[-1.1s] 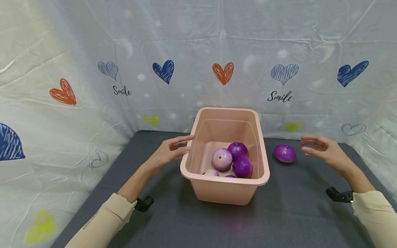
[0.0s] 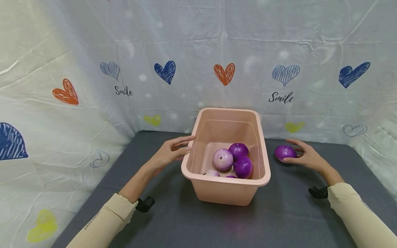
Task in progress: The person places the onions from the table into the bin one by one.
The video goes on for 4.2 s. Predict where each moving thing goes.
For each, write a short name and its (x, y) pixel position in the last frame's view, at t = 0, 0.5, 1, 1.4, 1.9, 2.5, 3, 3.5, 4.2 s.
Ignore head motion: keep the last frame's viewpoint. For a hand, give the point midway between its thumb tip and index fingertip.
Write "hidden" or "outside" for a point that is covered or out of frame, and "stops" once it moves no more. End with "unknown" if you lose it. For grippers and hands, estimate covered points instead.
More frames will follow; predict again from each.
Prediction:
dark purple onion: (285, 154) (286, 153) (290, 154) (300, 156) (310, 153) (306, 147) (292, 136) (272, 128) (250, 126)
right hand: (270, 148) (268, 151) (273, 151) (284, 152) (295, 148) (291, 143) (278, 133) (260, 125) (239, 125)

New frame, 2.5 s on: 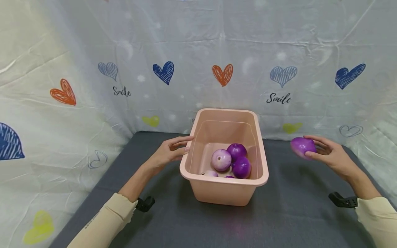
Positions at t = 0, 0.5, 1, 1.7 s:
dark purple onion: (303, 147) (290, 137) (271, 128) (249, 126)
right hand: (289, 144) (276, 133) (258, 126) (237, 125)

